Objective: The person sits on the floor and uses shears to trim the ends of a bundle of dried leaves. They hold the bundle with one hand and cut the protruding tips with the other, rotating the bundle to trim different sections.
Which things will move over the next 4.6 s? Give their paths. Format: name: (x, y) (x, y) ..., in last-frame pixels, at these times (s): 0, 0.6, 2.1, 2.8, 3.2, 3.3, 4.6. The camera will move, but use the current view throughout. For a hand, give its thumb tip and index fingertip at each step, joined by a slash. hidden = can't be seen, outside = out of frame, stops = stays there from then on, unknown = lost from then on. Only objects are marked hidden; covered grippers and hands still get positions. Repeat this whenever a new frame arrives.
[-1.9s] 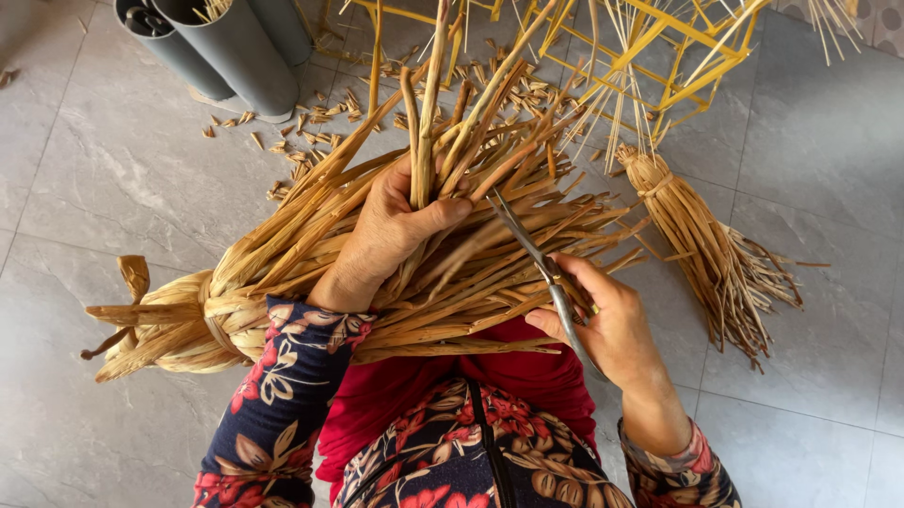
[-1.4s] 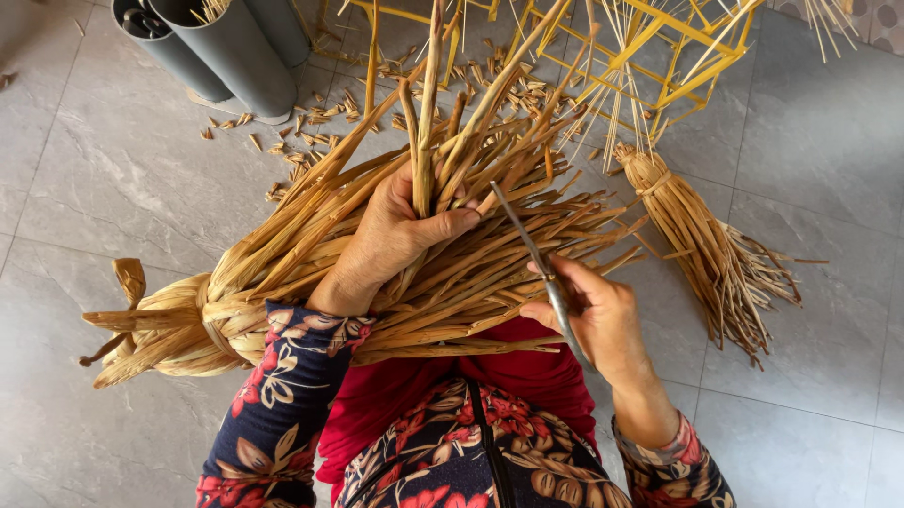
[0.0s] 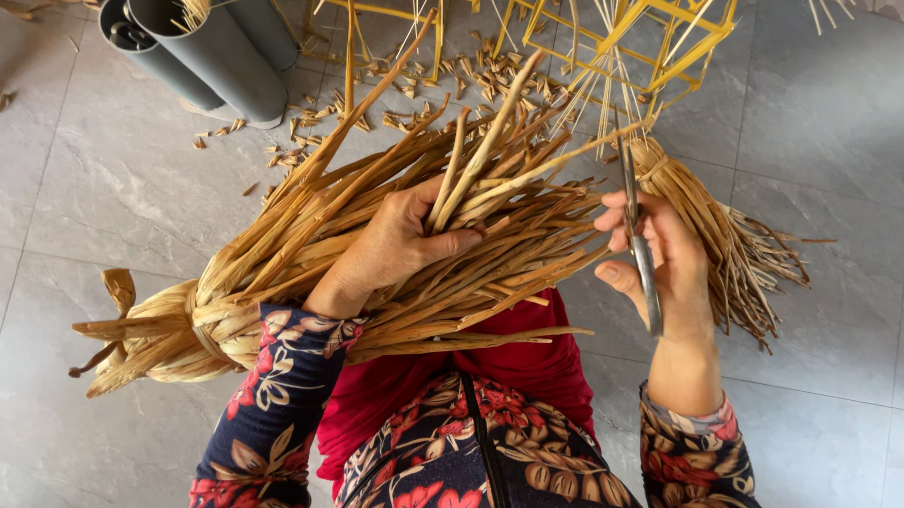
metal shears: (636, 234) (596, 276) (526, 306) (540, 309) (577, 247) (582, 279) (565, 199)
left hand: (478, 240)/(484, 198) (471, 220)/(478, 201) (499, 218)/(449, 121) (416, 133)/(426, 106) (411, 124)/(423, 107) (404, 121)/(414, 101) (401, 119)/(412, 113)
right hand: (596, 273)/(614, 201) (563, 307)/(583, 245) (513, 328)/(521, 283) (529, 337)/(537, 284) (551, 286)/(576, 227) (557, 310)/(573, 251) (533, 231)/(558, 186)

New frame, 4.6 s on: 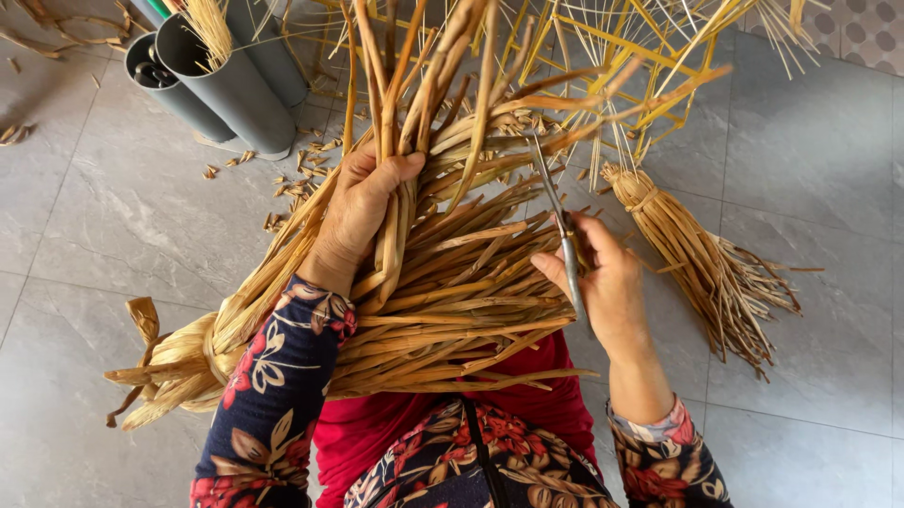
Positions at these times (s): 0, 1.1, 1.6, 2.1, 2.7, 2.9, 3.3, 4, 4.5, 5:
large bundle of dried leaves: (367, 299) (372, 297) (373, 298) (373, 299) (367, 295) (367, 296) (369, 296) (367, 297) (375, 306) (352, 315)
metal shears: (565, 234) (640, 217) (629, 220) (611, 247) (768, 235) (630, 275) (592, 223) (614, 217) (580, 200) (611, 240)
left hand: (415, 159)/(425, 154) (435, 174)/(441, 170) (445, 188)/(448, 183) (439, 180)/(445, 177) (460, 184)/(463, 180) (462, 186)/(465, 186) (460, 190)/(471, 190) (467, 196)/(472, 203) (452, 207)/(451, 207) (442, 218)/(434, 199)
right hand: (535, 263)/(558, 222) (597, 248)/(621, 193) (600, 250)/(618, 202) (577, 266)/(591, 225) (694, 240)/(710, 213) (585, 280)/(606, 234) (554, 253)/(571, 212) (574, 242)/(587, 205) (557, 222)/(559, 201) (581, 269)/(593, 226)

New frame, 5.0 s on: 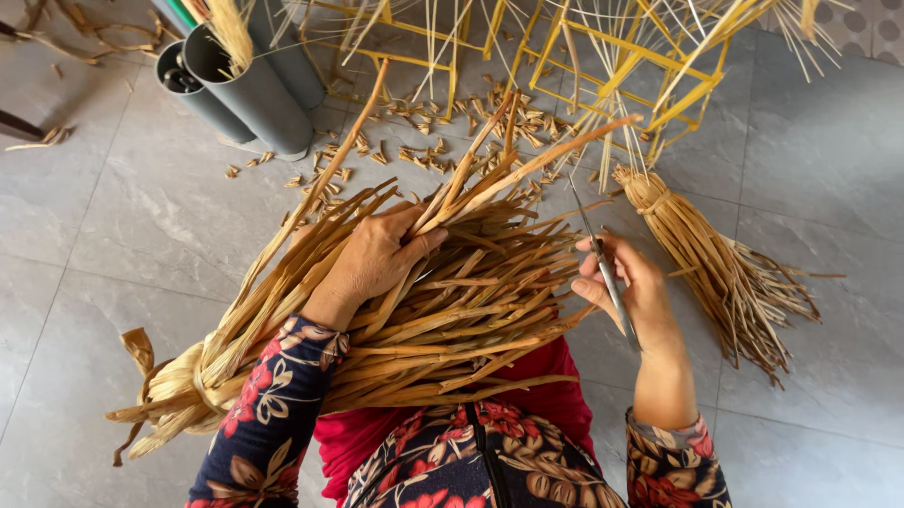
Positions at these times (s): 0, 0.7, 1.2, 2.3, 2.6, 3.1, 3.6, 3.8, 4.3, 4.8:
large bundle of dried leaves: (359, 322) (356, 328) (355, 324) (362, 333) (359, 331) (356, 331) (353, 332) (352, 333) (350, 336) (349, 344)
metal shears: (600, 257) (625, 268) (592, 246) (623, 225) (531, 289) (504, 285) (515, 282) (557, 268) (510, 309) (519, 345)
left hand: (443, 235)/(436, 215) (442, 250)/(437, 223) (438, 250)/(430, 233) (435, 246)/(440, 242) (429, 240)/(434, 228) (425, 234)/(428, 210) (428, 234)/(438, 225) (427, 234)/(434, 224) (463, 308)/(460, 251) (410, 275)/(368, 276)
right hand: (572, 283)/(585, 243) (584, 291)/(597, 245) (563, 263)/(567, 229) (594, 245)/(597, 224) (508, 317)/(515, 267) (486, 311)/(497, 273) (496, 307)/(502, 278) (531, 293)/(536, 265) (496, 340)/(503, 286) (503, 367)/(513, 322)

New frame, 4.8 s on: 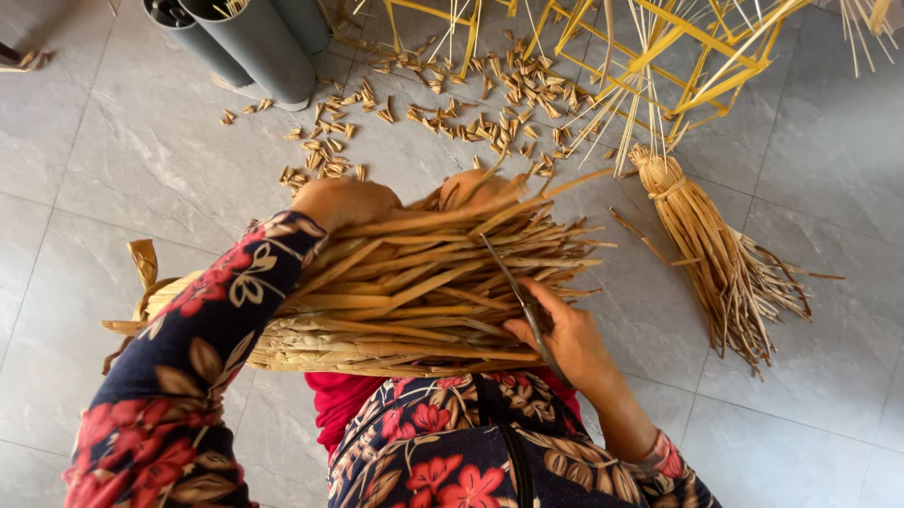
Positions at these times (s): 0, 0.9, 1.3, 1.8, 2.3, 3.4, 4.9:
large bundle of dried leaves: (353, 289) (362, 206) (363, 206) (359, 214) (368, 206) (369, 214) (368, 215)
metal shears: (527, 305) (717, 242) (650, 307) (541, 281) (592, 263) (631, 257) (636, 245)
left hand: (420, 224)/(376, 221) (460, 199)/(458, 183) (464, 203)/(456, 165) (502, 254)/(472, 204) (504, 208)/(503, 181) (492, 207)/(504, 209) (507, 228)/(511, 228)
right hand: (508, 325)/(523, 281) (679, 239)/(701, 212) (604, 300)/(636, 259) (520, 293)/(537, 258) (564, 275)/(578, 246) (595, 281)/(621, 240) (603, 271)/(633, 230)

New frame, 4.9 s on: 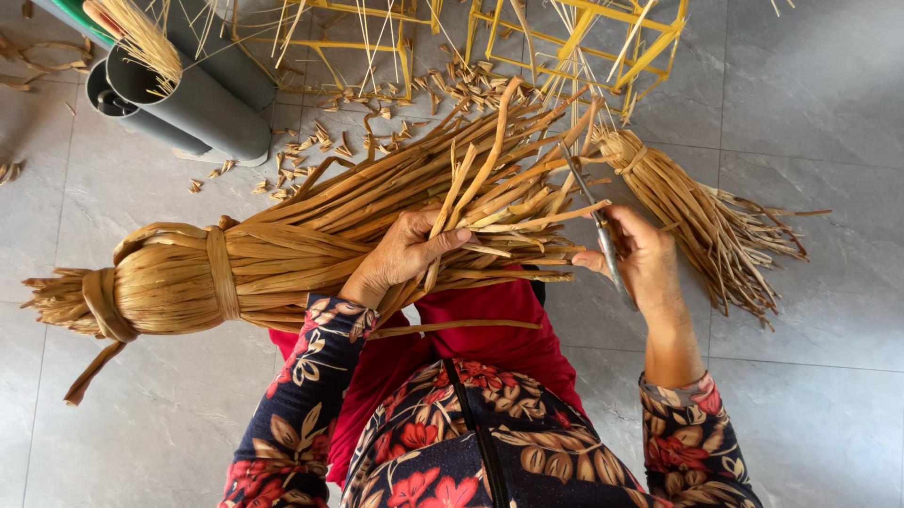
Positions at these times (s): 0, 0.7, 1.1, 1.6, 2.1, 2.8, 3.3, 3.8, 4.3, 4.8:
metal shears: (600, 226) (588, 247) (594, 235) (595, 213) (555, 264) (538, 294) (550, 295) (574, 219) (574, 195) (598, 194)
left hand: (467, 236)/(473, 235) (473, 232)/(474, 228) (476, 232)/(474, 229) (483, 241)/(480, 224) (497, 321)/(509, 250) (471, 195)/(461, 169) (455, 163)/(468, 160) (448, 161)/(453, 185) (454, 172)/(461, 182) (461, 184)/(470, 180)
right hand: (574, 259)/(594, 212) (563, 284)/(592, 222) (564, 269)/(582, 222) (570, 254)/(590, 199) (546, 301)/(560, 255) (524, 311)/(540, 279) (538, 321)/(547, 280) (543, 251)/(569, 195) (552, 223)/(560, 188) (574, 228)/(587, 179)

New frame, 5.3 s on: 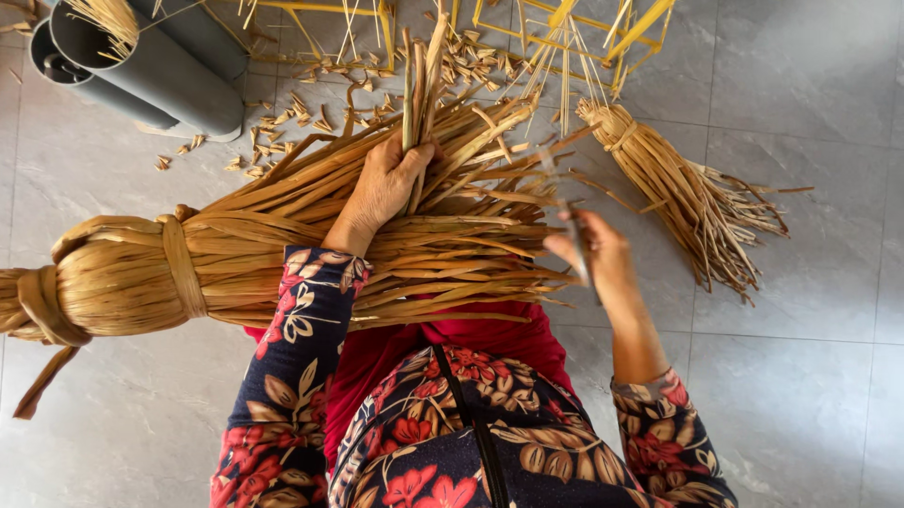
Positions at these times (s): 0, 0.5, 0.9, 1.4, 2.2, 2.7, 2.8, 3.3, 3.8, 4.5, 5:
large bundle of dried leaves: (294, 248) (295, 247) (292, 247) (285, 246) (302, 256) (297, 253) (298, 254) (294, 256) (291, 256) (281, 262) (277, 256)
metal shears: (571, 226) (606, 205) (646, 199) (523, 268) (531, 268) (532, 208) (531, 202) (531, 203) (553, 183) (558, 245) (508, 285)
left hand: (431, 140)/(437, 144) (430, 143)/(437, 148) (476, 215)/(465, 161) (451, 169)/(403, 111) (385, 100)/(398, 96) (396, 103)/(411, 99) (398, 105)/(413, 100) (412, 120)/(425, 122) (426, 158)/(430, 120) (406, 129)/(410, 111) (456, 195)/(452, 175)
right hand: (549, 244)/(559, 218) (581, 223)/(588, 195) (601, 216)/(618, 194) (513, 286)/(521, 251) (517, 288)/(528, 243) (508, 240)/(529, 193) (502, 225)/(521, 181) (505, 228)/(521, 183) (525, 209)/(538, 165) (525, 250)/(535, 213) (494, 311)/(504, 259)

